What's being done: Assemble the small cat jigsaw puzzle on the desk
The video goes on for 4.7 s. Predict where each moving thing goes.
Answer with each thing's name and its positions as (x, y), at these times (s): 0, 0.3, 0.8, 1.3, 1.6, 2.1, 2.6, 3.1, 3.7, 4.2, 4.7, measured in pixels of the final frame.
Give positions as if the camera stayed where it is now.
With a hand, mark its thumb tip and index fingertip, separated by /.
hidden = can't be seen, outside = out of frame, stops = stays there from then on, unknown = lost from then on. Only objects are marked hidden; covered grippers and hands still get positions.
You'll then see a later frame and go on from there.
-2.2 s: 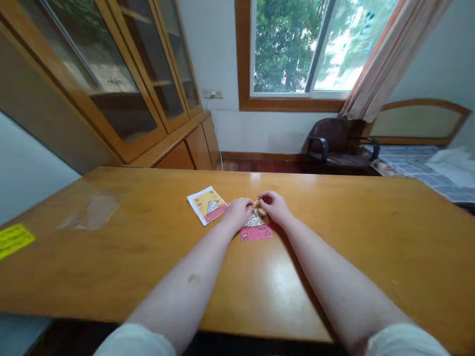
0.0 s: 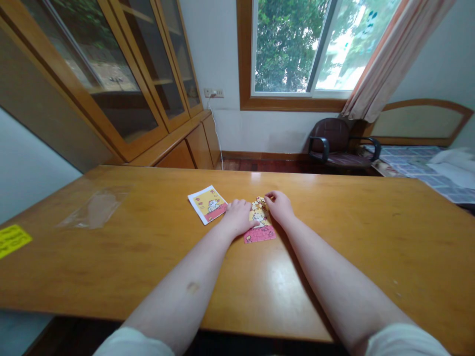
small cat jigsaw puzzle pieces: (259, 222) (259, 221) (257, 218) (257, 213) (258, 212) (259, 211) (261, 210) (262, 214) (257, 213) (257, 214) (261, 213)
left hand: (258, 223)/(251, 212) (254, 213)/(254, 210) (252, 202)/(254, 202) (251, 201)/(254, 199) (252, 202)/(254, 199) (254, 203)/(257, 201) (255, 210)/(258, 199) (258, 217)/(257, 214) (253, 204)/(256, 204) (253, 203)/(255, 203) (258, 209)/(257, 202)
right hand: (266, 198)/(264, 198) (264, 198)/(262, 199) (256, 206)/(255, 205) (259, 201)/(257, 200) (261, 199)/(259, 199) (264, 197)/(262, 196) (263, 196)/(262, 196) (260, 202)/(257, 201) (256, 209)/(253, 204) (255, 203)/(257, 204) (266, 192)/(266, 203)

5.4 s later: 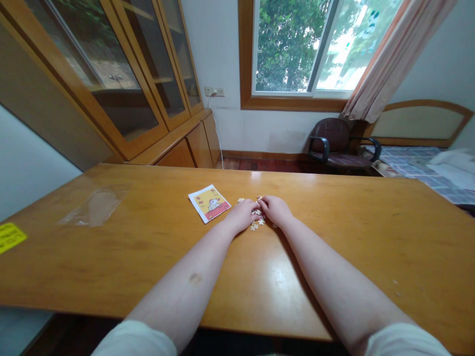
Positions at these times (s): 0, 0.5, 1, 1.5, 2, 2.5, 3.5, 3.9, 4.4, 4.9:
left hand: (260, 218)/(261, 212) (262, 217)/(262, 214) (258, 204)/(258, 207) (254, 203)/(255, 198) (252, 199)/(253, 199) (255, 202)/(257, 203) (250, 203)/(253, 202) (259, 219)/(257, 216) (256, 214)/(260, 216) (250, 204)/(255, 202)
right hand: (259, 201)/(260, 208) (264, 193)/(261, 201) (260, 196)/(259, 201) (258, 200)/(256, 198) (256, 202)/(258, 198) (261, 197)/(261, 198) (255, 208)/(255, 210) (265, 196)/(263, 200) stops

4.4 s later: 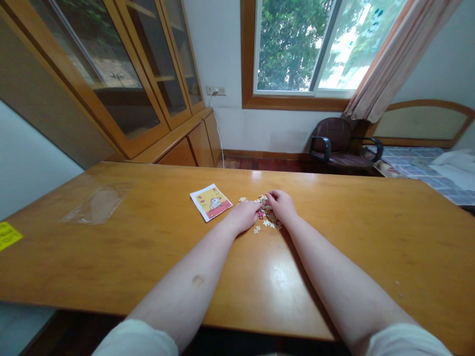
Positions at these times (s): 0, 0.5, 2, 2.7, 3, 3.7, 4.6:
left hand: (257, 213)/(261, 215) (252, 203)/(256, 202) (245, 193)/(248, 191) (245, 193)/(248, 192) (247, 195)/(250, 194) stops
right hand: (267, 195)/(265, 199) (265, 195)/(265, 200) (253, 214)/(253, 207) (261, 201)/(258, 197) (266, 201)/(264, 198) (271, 221)/(267, 218) (279, 220)/(273, 216)

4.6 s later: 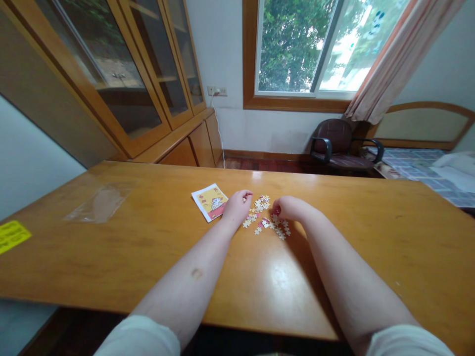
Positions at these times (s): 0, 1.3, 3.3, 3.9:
left hand: (250, 197)/(253, 195) (250, 199)/(254, 198) (263, 211)/(259, 198) (255, 208)/(259, 198)
right hand: (280, 221)/(273, 216) (264, 207)/(264, 197) unknown

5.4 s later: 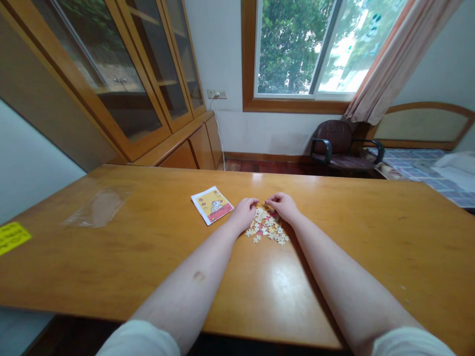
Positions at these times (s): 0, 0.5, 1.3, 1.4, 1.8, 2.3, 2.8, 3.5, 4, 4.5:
right hand: (266, 202)/(268, 205) (273, 202)/(266, 204) (262, 205)/(262, 206) (265, 202)/(265, 203) (269, 201)/(264, 201) (258, 213)/(257, 211) (274, 201)/(272, 202) (267, 205)/(270, 206) (272, 200)/(270, 198) (270, 197)/(269, 206)

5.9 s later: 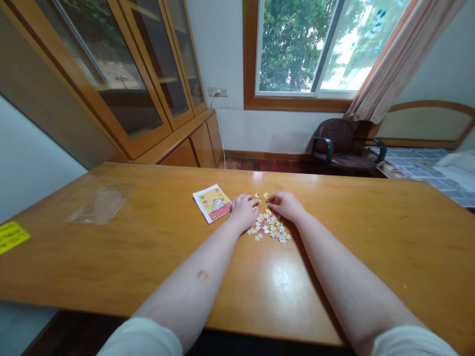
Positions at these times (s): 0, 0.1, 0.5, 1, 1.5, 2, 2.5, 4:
right hand: (270, 206)/(268, 203) (269, 205)/(268, 202) (276, 197)/(272, 196) (274, 196)/(272, 196) (275, 194)/(273, 196) (275, 195)/(272, 196) (268, 202)/(268, 204) (274, 198)/(275, 198)

